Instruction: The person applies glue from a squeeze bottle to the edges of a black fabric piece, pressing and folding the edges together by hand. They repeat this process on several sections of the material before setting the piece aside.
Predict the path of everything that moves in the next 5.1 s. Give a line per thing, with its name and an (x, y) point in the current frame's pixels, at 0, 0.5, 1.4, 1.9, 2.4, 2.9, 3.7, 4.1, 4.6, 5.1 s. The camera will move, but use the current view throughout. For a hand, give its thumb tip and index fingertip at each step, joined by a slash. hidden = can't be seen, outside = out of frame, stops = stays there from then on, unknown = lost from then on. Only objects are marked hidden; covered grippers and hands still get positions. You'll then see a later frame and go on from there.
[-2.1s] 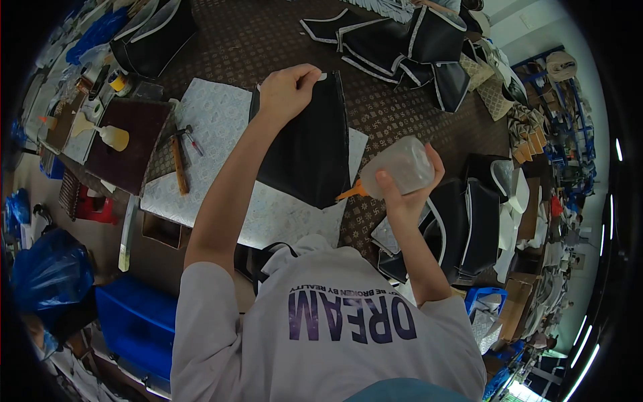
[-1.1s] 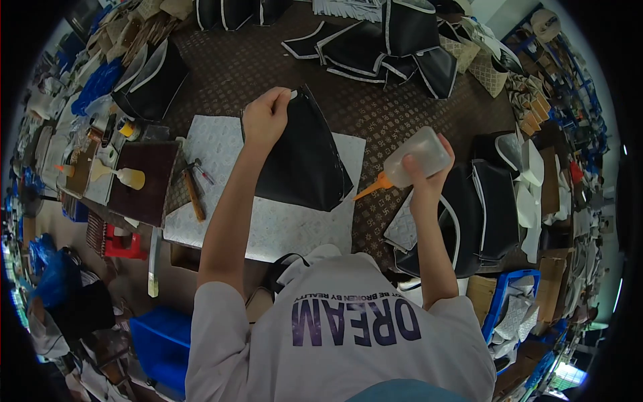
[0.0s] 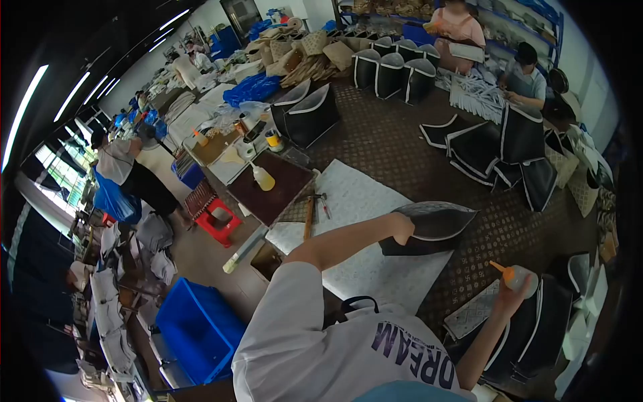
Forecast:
clear squeeze glue bottle with orange nozzle: (518, 280) (538, 271) (497, 190) (494, 196) (495, 215) (485, 246) (496, 197) (479, 229) (529, 213) (498, 182)
black fabric bag with white trim: (430, 229) (425, 226) (414, 229) (413, 231) (416, 227) (423, 218) (410, 227) (410, 218) (413, 198) (402, 240)
left hand: (410, 246)/(402, 238) (402, 194)/(408, 199) (410, 251)/(410, 259) (411, 251)/(414, 264) (417, 247)/(424, 260) (421, 233)/(436, 242) (402, 244)/(413, 256) (394, 237)/(410, 239) (405, 184)/(397, 179) (418, 192)/(417, 192)
right hand: (535, 272)/(528, 272) (554, 260)/(548, 260) (491, 185)/(517, 183) (487, 191)/(512, 189) (493, 206)/(513, 209) (485, 237)/(502, 240) (491, 194)/(516, 193) (488, 220)/(502, 217) (537, 214)/(541, 208) (500, 178)/(516, 171)

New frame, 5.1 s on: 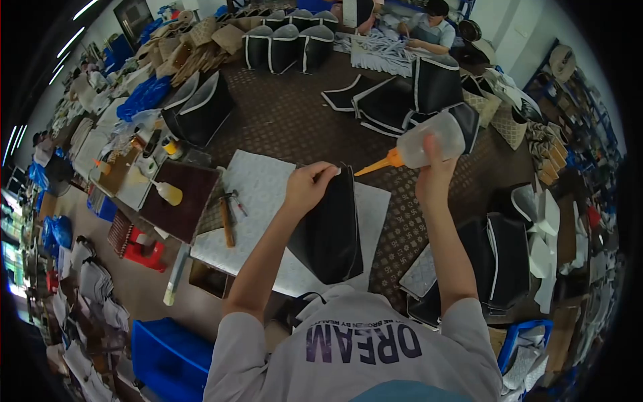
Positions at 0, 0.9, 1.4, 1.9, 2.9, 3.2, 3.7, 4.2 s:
clear squeeze glue bottle with orange nozzle: (428, 141) (397, 160) (415, 134) (400, 160) (402, 175) (412, 137) (458, 218) (466, 273)
black fabric bag with white trim: (330, 226) (338, 228) (336, 226) (338, 218) (339, 217) (339, 219) (286, 130) (226, 113)
left hand: (334, 169)/(333, 169) (341, 168)/(341, 168) (341, 167)/(341, 167) (339, 157)/(339, 158) (342, 156)/(341, 159) (343, 159)/(342, 160) (261, 82)/(264, 83) (194, 104)/(195, 108)
right hand: (432, 137)/(447, 125) (393, 152)/(415, 133) (411, 126)/(434, 120) (390, 154)/(422, 138) (390, 172)/(419, 153) (401, 135)/(433, 124) (469, 212)/(465, 212) (477, 265)/(476, 269)

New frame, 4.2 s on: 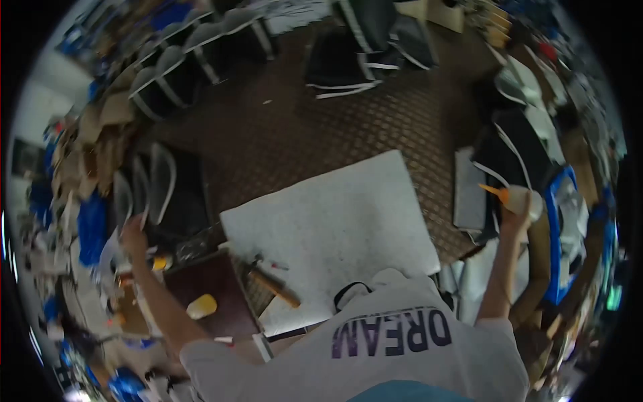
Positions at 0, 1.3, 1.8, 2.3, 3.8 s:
clear squeeze glue bottle with orange nozzle: (520, 202) (548, 178) (532, 154) (529, 152) (436, 133)
black fabric bag with white trim: (474, 194) (374, 210) (325, 208) (345, 189) (372, 232)
left hand: (144, 215)/(148, 216) (362, 201)/(360, 177) (352, 234)/(335, 245) (344, 222)/(343, 207) (407, 256)/(414, 248)
right hand: (529, 194)/(524, 191) (557, 174)/(548, 169) (544, 148)/(531, 142) (537, 147)/(528, 142) (431, 137)/(443, 107)

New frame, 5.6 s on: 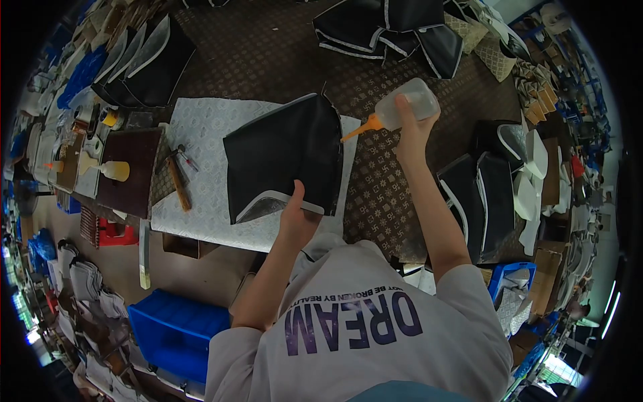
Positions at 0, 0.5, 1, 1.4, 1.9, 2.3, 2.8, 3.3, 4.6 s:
clear squeeze glue bottle with orange nozzle: (404, 106) (397, 138) (437, 136) (461, 61) (409, 61) (404, 60) (396, 111) (403, 156) (420, 148)
black fabric bag with white trim: (285, 157) (284, 154) (287, 139) (295, 148) (304, 192) (304, 189) (301, 177) (297, 163) (312, 153)
left hand: (294, 181)/(315, 175) (295, 176)/(316, 169) (300, 176)/(297, 157) (283, 100)/(277, 87) (312, 124)/(308, 121) (310, 119)/(308, 117) (301, 103)/(301, 102) (292, 88)/(289, 88) (294, 85)/(286, 88)
right hand: (400, 99)/(426, 93) (395, 127)/(413, 122) (458, 132)/(438, 121) (475, 55)/(474, 45) (403, 53)/(433, 41) (393, 52)/(434, 38) (385, 108)/(418, 81) (393, 155)/(431, 128) (416, 143)/(436, 127)

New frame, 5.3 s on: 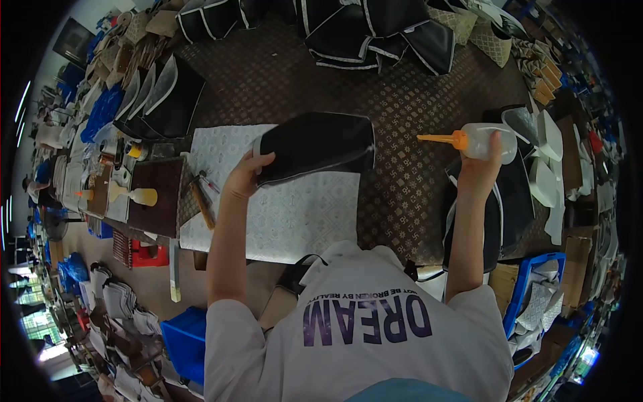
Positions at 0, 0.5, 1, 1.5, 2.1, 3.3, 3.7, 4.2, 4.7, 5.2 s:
clear squeeze glue bottle with orange nozzle: (486, 143) (473, 126) (412, 85) (387, 79) (395, 95) (386, 176) (401, 128) (397, 113) (419, 142) (429, 67)
black fabric bag with white trim: (315, 147) (251, 119) (299, 153) (304, 162) (304, 163) (309, 153) (303, 158) (297, 159) (304, 133) (307, 164)
left hand: (267, 152)/(277, 151) (204, 129)/(207, 113) (295, 178)/(313, 175) (302, 192)/(321, 189) (304, 192)/(323, 190) (314, 176)/(334, 173) (297, 186)/(316, 181) (286, 188)/(305, 182) (298, 174)/(303, 157) (294, 112)/(294, 105)
right hand: (496, 135)/(491, 130) (481, 118)/(481, 112) (406, 79)/(437, 72) (372, 77)/(411, 62) (387, 85)/(412, 85) (380, 170)/(414, 150) (399, 119)/(415, 118) (388, 107)/(418, 103) (420, 137)/(435, 124) (432, 58)/(449, 49)

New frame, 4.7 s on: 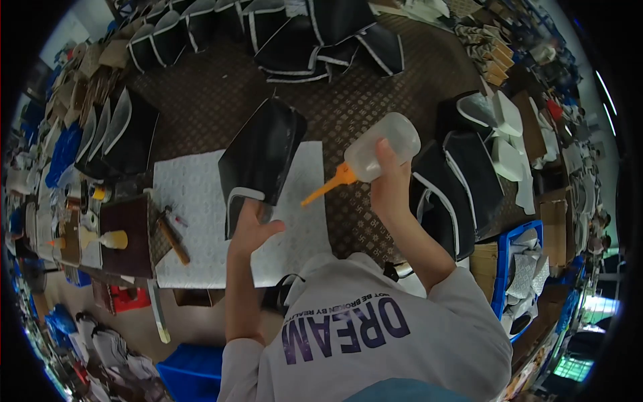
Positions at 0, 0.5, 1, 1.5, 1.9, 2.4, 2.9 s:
clear squeeze glue bottle with orange nozzle: (380, 149) (383, 74) (352, 69) (341, 87) (345, 128) (356, 152) (351, 147)
black fabric bag with white trim: (263, 156) (271, 188) (278, 201) (276, 196) (272, 177) (269, 169) (274, 176)
left hand: (263, 198)/(265, 181) (251, 137)/(250, 130) (278, 143)/(280, 140) (274, 132)/(275, 130) (259, 114)/(260, 112) (252, 107)/(254, 106) (261, 114)/(266, 113)
right hand: (381, 145)/(393, 128) (385, 65)/(401, 53) (340, 63)/(381, 43) (326, 84)/(366, 54) (325, 136)/(374, 92) (335, 164)/(384, 120) (335, 158)/(372, 110)

